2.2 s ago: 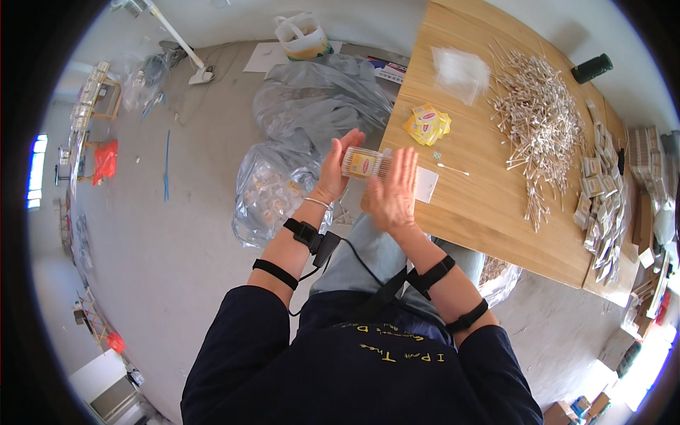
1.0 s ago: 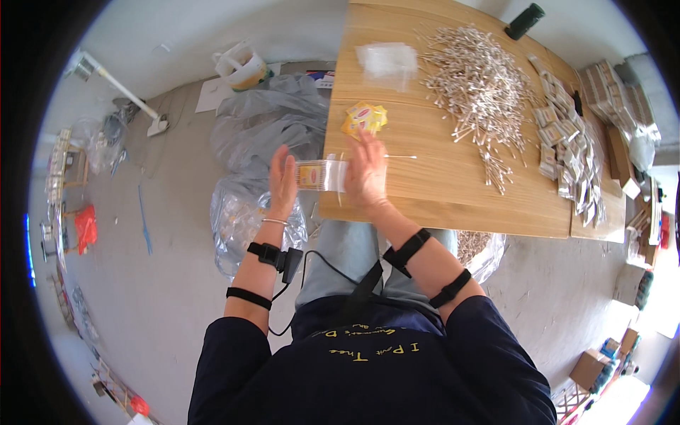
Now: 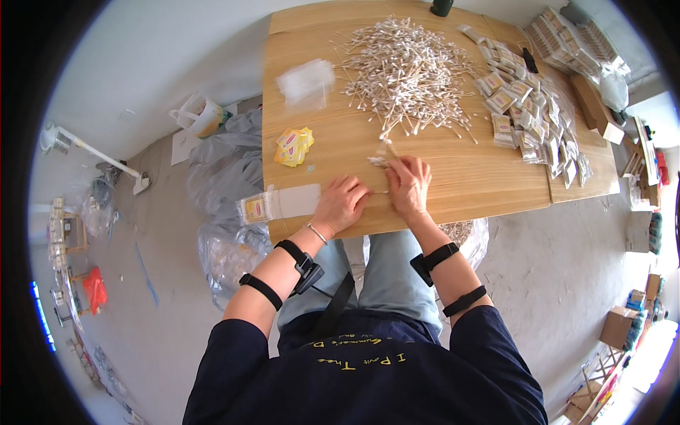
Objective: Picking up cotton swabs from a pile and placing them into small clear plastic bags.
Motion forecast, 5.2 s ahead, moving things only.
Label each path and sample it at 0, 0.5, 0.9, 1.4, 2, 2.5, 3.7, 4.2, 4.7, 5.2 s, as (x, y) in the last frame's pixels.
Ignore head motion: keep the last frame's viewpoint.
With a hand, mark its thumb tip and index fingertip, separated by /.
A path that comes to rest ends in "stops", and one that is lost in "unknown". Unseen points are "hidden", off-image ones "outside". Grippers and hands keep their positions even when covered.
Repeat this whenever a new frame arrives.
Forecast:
bunch of cotton swabs: (387, 159) (373, 179) (372, 185) (368, 185) (362, 186) (360, 185) (364, 178) (347, 189) (340, 187) (347, 184)
left hand: (364, 195)/(367, 193) (367, 193)/(363, 176) (368, 195)/(368, 180) (371, 193)/(365, 164) (371, 193)/(352, 157) (371, 192)/(347, 152) (374, 183)/(357, 147) (332, 172)/(321, 154) (322, 174)/(319, 156) (316, 173)/(313, 155)
right hand: (390, 171)/(392, 161) (397, 159)/(392, 145) (382, 160)/(375, 152) (373, 158)/(365, 150) (365, 154)/(359, 146) (374, 163)/(369, 160) (384, 165)/(384, 151) (357, 195)/(365, 161) (343, 208)/(340, 171) (380, 167)/(393, 145)

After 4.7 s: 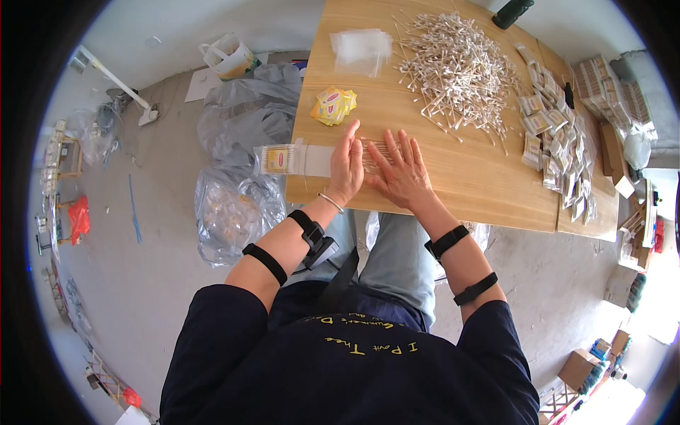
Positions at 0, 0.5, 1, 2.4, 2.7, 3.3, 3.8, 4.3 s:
left hand: (359, 140)/(358, 122) (353, 138)/(352, 120) (356, 136)/(356, 119) (358, 135)/(359, 118) (345, 128)/(351, 113) stops
right hand: (367, 180)/(373, 144) (414, 150)/(430, 133) (397, 137)/(416, 120) (391, 134)/(395, 116) (361, 160)/(380, 129) (359, 180)/(378, 141) (361, 181)/(375, 140) (386, 144)/(409, 119)

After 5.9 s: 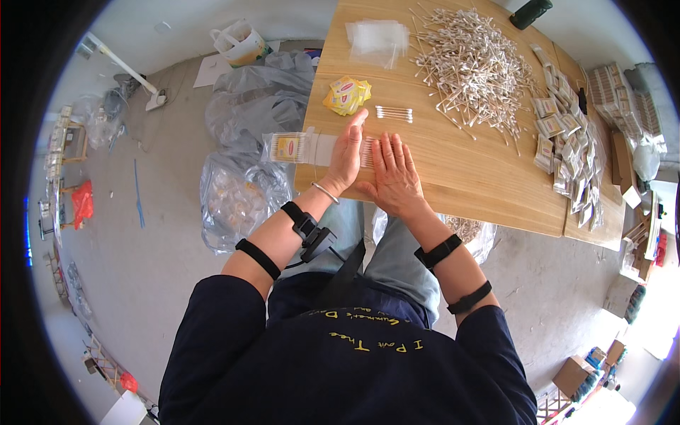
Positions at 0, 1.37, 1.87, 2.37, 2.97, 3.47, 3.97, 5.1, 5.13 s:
bunch of cotton swabs: (371, 153) (381, 157) (372, 155) (383, 153) (377, 151) (379, 152) (383, 152) (385, 158) (385, 158)
left hand: (352, 124)/(363, 110) (360, 136)/(362, 118) (358, 134)/(362, 115) (372, 145)/(363, 115) (359, 155)/(361, 119) (361, 147)/(360, 120) (361, 128)/(364, 114) (384, 171)/(387, 142) (384, 172)/(387, 142)
right hand: (366, 172)/(384, 136) (410, 142)/(413, 125) (366, 171)/(384, 134) (375, 176)/(398, 131) (369, 192)/(381, 149) (368, 194)/(376, 152) (393, 151)/(415, 122) (398, 160)/(397, 157) (397, 161)/(397, 159)

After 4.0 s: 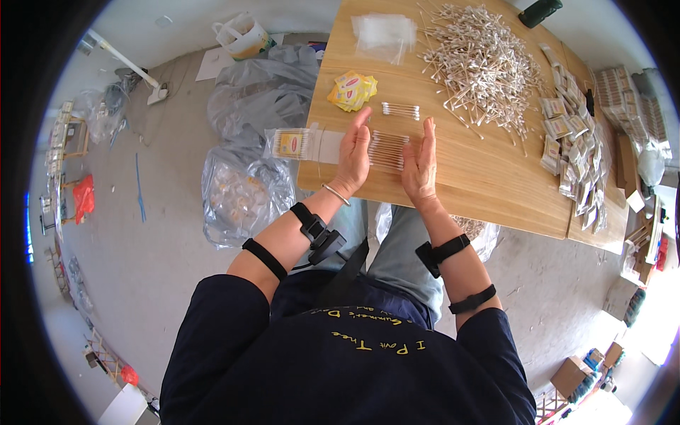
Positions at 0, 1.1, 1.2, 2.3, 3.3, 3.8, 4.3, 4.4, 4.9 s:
left hand: (365, 125)/(367, 110) (388, 169)/(391, 139) (388, 170)/(391, 139) unknown
right hand: (397, 148)/(420, 119) (401, 158)/(401, 154) (401, 159)/(401, 156) (420, 152)/(419, 147) (418, 154)/(422, 150) (403, 138)/(401, 132) (400, 136)/(398, 129) (401, 134)/(399, 128) (406, 132)/(412, 114)

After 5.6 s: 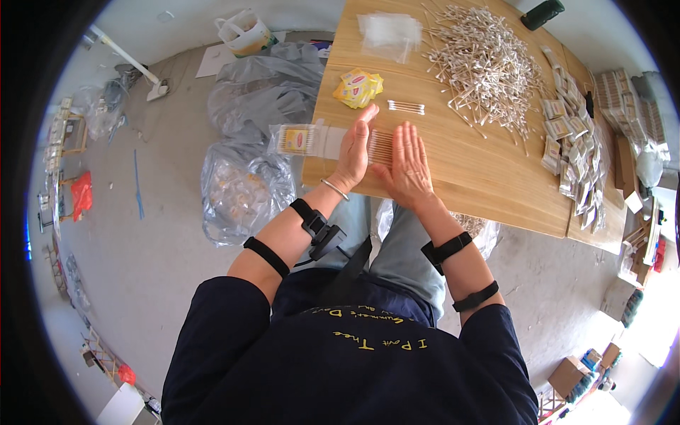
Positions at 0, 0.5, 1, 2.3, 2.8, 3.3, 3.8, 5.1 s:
single cotton swab: hidden hidden hidden (393, 137) (404, 142) (407, 149) (429, 150) (381, 198)
right hand: (371, 169)/(397, 129) (371, 171)/(402, 131) (390, 160)/(390, 158) (398, 144)/(402, 140) (403, 150)/(404, 148) (408, 154)/(403, 156) (427, 158)/(416, 162) (383, 201)/(382, 210)

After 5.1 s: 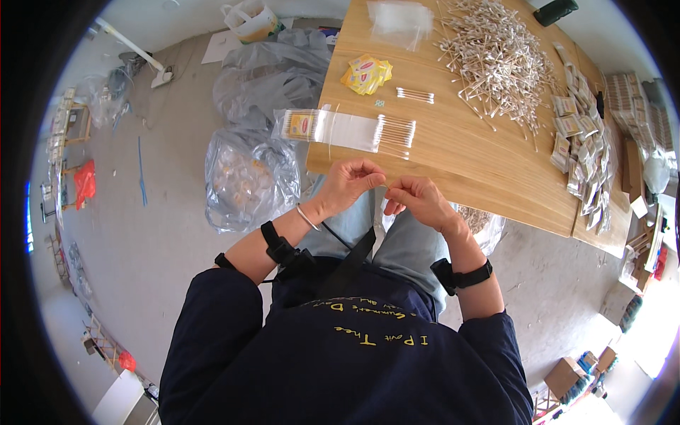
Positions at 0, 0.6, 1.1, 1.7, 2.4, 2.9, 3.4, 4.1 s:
single cotton swab: (387, 187) (389, 154) (385, 151) (392, 140) (383, 153) (388, 148) (409, 153) (393, 148)
left hand: (381, 179)/(382, 177) (372, 160)/(368, 150) (372, 160)/(368, 155) (384, 147)/(380, 130) (370, 159)/(368, 150) (380, 154)/(374, 143) (389, 187)/(387, 189) (368, 141)/(366, 120)
right hand: (389, 190)/(388, 200) (401, 145)/(407, 145) (395, 152)/(398, 151) (400, 147)/(403, 143) (394, 151)/(398, 145) (395, 152)/(398, 150) (409, 152)/(406, 154) (400, 152)/(405, 134)

